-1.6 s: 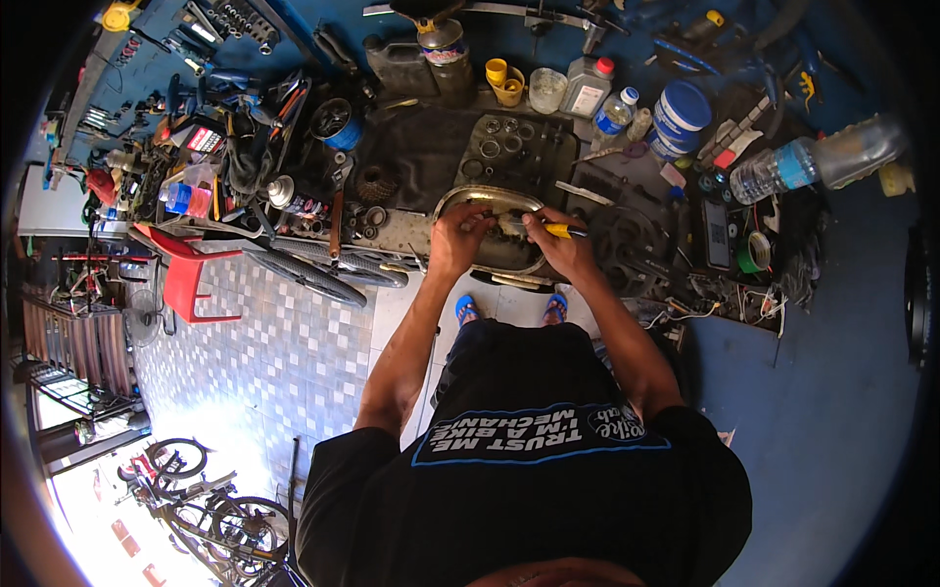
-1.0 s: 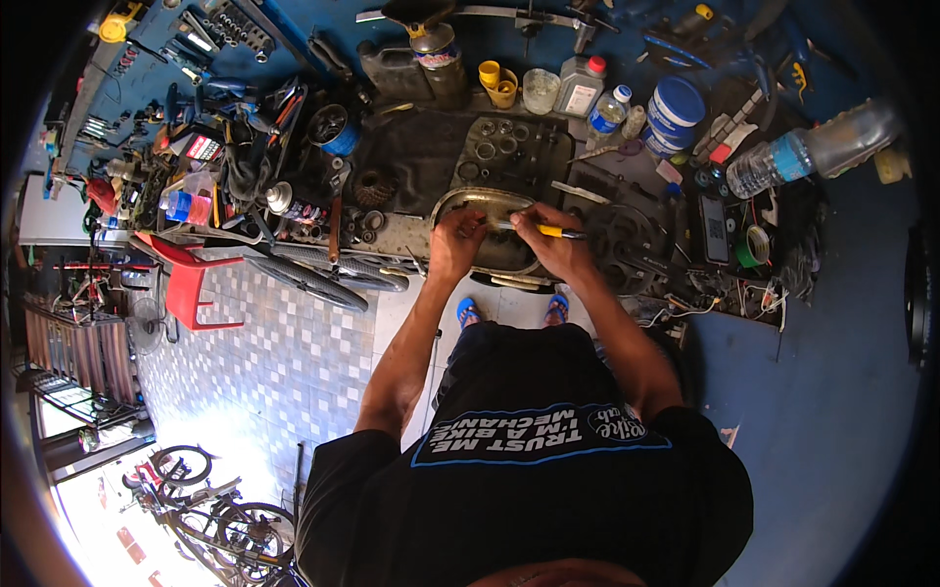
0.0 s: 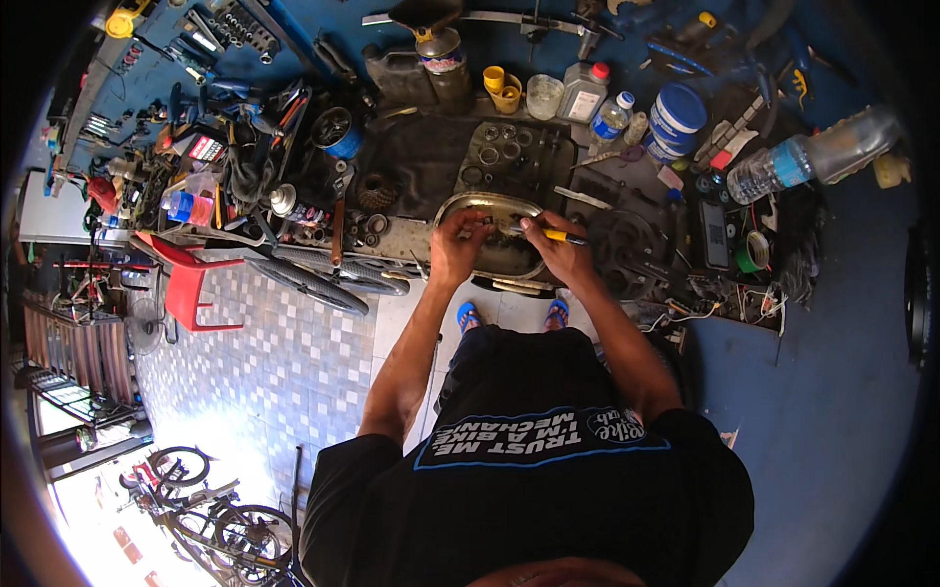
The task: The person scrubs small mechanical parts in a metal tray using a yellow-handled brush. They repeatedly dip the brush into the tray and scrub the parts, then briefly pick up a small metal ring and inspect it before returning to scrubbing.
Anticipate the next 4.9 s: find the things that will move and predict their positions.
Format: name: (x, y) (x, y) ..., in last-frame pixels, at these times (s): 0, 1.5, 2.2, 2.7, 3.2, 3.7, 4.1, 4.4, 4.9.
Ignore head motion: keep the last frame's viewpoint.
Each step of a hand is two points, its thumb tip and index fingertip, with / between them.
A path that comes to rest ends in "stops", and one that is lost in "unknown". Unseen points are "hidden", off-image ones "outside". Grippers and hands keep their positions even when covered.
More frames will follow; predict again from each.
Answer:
yellow-handled brush: (542, 232) (536, 240) (524, 237) (540, 235) (539, 241) (539, 226) (533, 228) (547, 235) (563, 253)
right hand: (522, 223)/(531, 231) (519, 241)/(527, 231) (499, 232)/(502, 228) (523, 241)/(529, 225) (525, 247)/(531, 234) (514, 215)/(521, 225) (511, 216)/(516, 223) (526, 226)/(535, 230) (545, 240)/(550, 244)

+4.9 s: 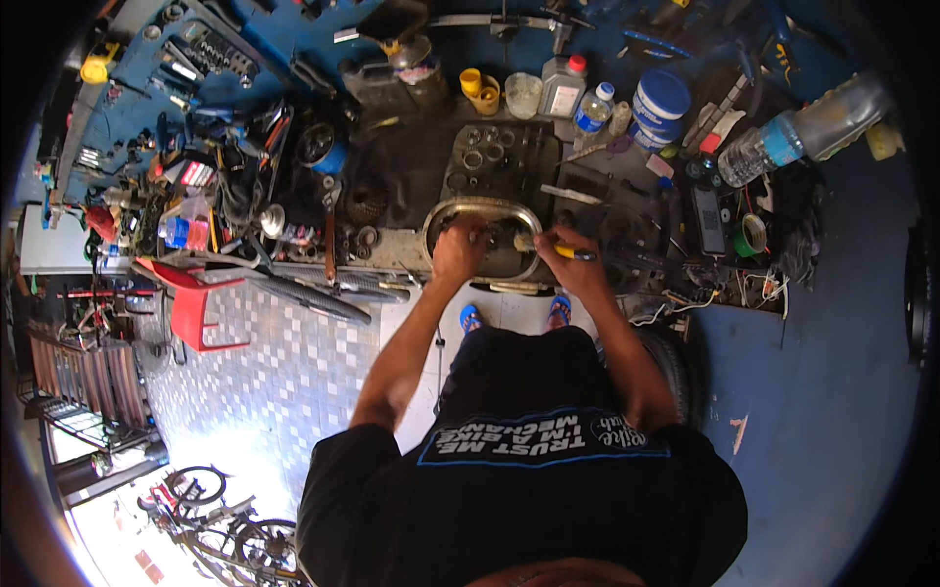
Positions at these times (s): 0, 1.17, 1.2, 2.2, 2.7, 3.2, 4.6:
yellow-handled brush: (555, 249) (554, 229) (555, 230) (549, 234) (550, 238) (547, 241) (535, 242)
left hand: (487, 231)/(484, 217) (503, 260)/(483, 219) (507, 260)/(487, 221) (462, 254)/(467, 229) (461, 252)/(463, 229) (466, 246)/(463, 226) (454, 228)/(454, 223)
right hand: (536, 238)/(542, 240) (531, 220)/(536, 221) (531, 222)/(536, 222) (525, 228)/(531, 227) (525, 235)/(534, 230) (525, 239)/(531, 233) (518, 245)/(524, 236)

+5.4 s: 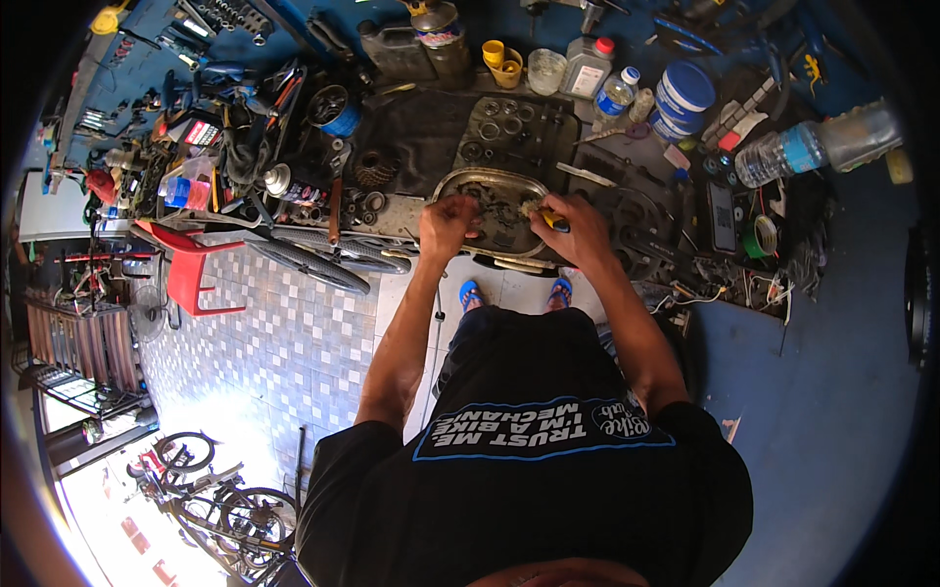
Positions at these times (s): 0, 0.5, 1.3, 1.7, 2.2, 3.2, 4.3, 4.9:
yellow-handled brush: (546, 216) (534, 204) (530, 209) (529, 217) (539, 208) (538, 210) (532, 208) (527, 204)
left hand: (470, 204)/(475, 202) (474, 193)/(477, 181) (469, 194)/(473, 189) (471, 197)/(477, 197) (474, 206)/(478, 184) (469, 191)/(473, 179) (469, 199)/(466, 189) (473, 204)/(477, 179)
right hand: (533, 221)/(543, 210) (512, 195)/(517, 197) (509, 210)/(514, 196) (509, 218)/(511, 201) (521, 208)/(528, 201) (517, 203)/(522, 211) (511, 208)/(516, 199) (502, 209)/(509, 201)

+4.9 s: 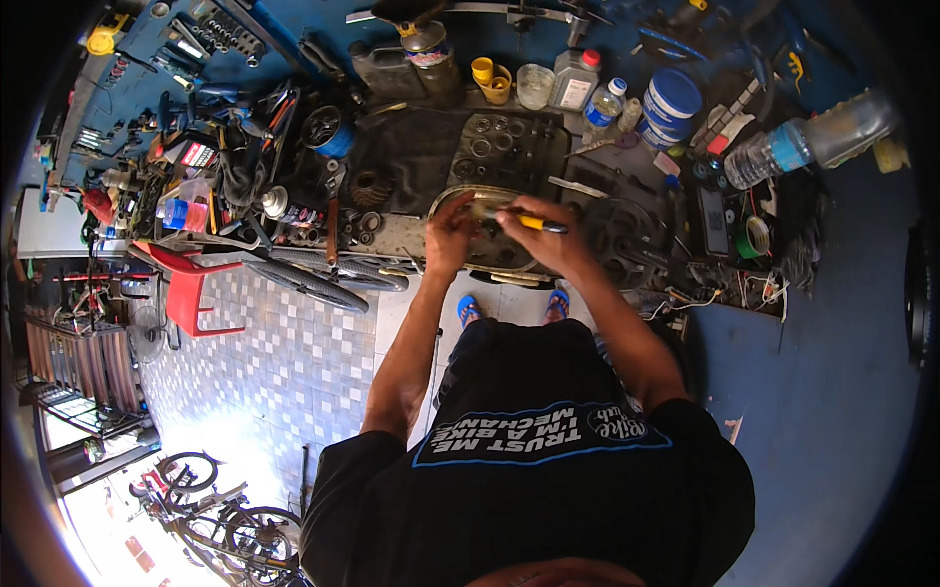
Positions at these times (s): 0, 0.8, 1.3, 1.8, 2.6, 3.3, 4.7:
yellow-handled brush: (521, 219) (549, 236) (555, 248) (553, 245) (541, 242) (518, 210) (534, 220)
small metal ring: (473, 210) (486, 194) hidden hidden hidden hidden hidden
left hand: (469, 220)/(472, 195) (475, 199)/(475, 187) (465, 152)/(466, 147) (439, 144)/(440, 146) (458, 228)/(465, 211) (473, 210)/(470, 190) (474, 219)/(477, 198)
right hand: (497, 225)/(504, 216) (531, 232)/(535, 233) (539, 243)/(542, 242) (536, 241)/(542, 242) (522, 241)/(531, 239) (494, 206)/(502, 208) (518, 222)/(526, 218)

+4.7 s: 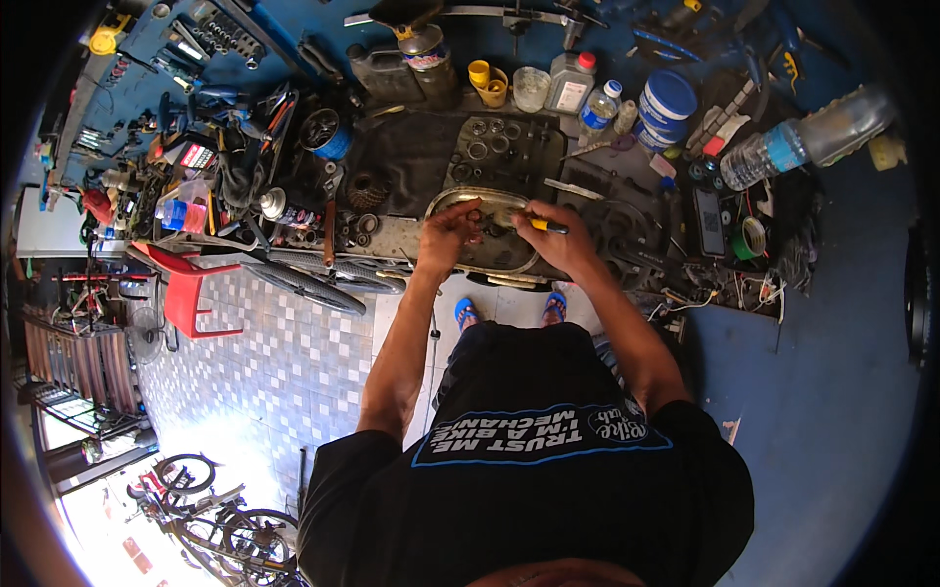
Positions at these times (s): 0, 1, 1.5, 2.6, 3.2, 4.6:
yellow-handled brush: (530, 222) (537, 225) (516, 226) (522, 214) (549, 233) (540, 237)
left hand: (471, 220)/(473, 200) (472, 215)/(479, 203) (462, 216)/(458, 194) (466, 219)/(467, 191) (475, 203)/(477, 190) (463, 237)/(465, 220)

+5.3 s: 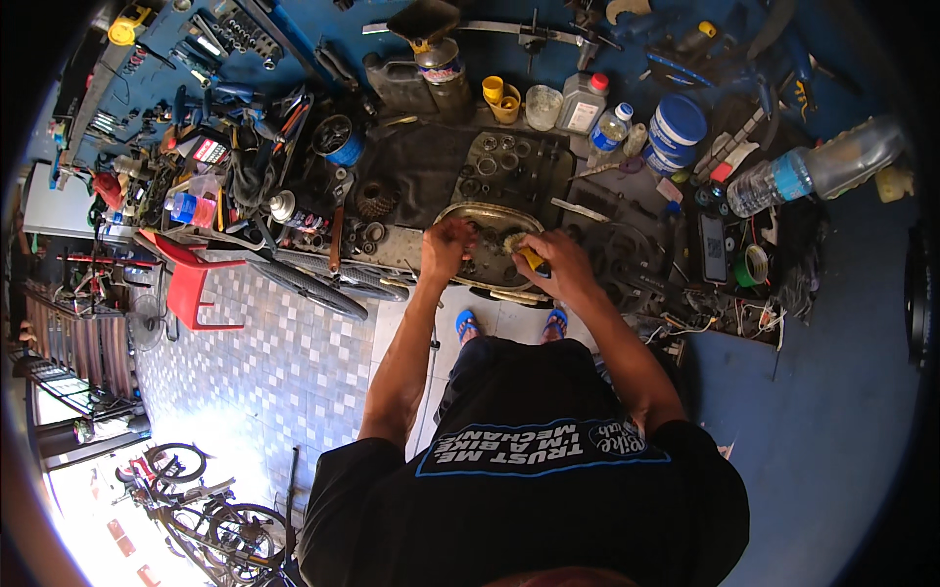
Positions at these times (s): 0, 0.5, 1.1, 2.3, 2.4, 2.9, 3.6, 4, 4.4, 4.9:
yellow-handled brush: (527, 254) (528, 230) (527, 249) (534, 246) (533, 246) (527, 232) (529, 249) (521, 243) (544, 250) (559, 267)
left hand: (467, 230)/(471, 225) (475, 229)/(480, 221) (472, 221)/(475, 218) (471, 230)/(478, 216) (470, 230)/(478, 218) (469, 232)/(469, 206) (468, 237)/(473, 228) (471, 237)/(478, 213) (475, 225)/(473, 212) (461, 170)/(460, 172)
right hand: (518, 259)/(525, 250) (505, 221)/(514, 228) (506, 243)/(515, 236) (513, 241)/(521, 243) (516, 243)/(524, 245) (505, 227)/(513, 228) (509, 252)/(514, 244) (502, 238)/(509, 233) (526, 247)/(534, 247) (545, 261)/(548, 261)

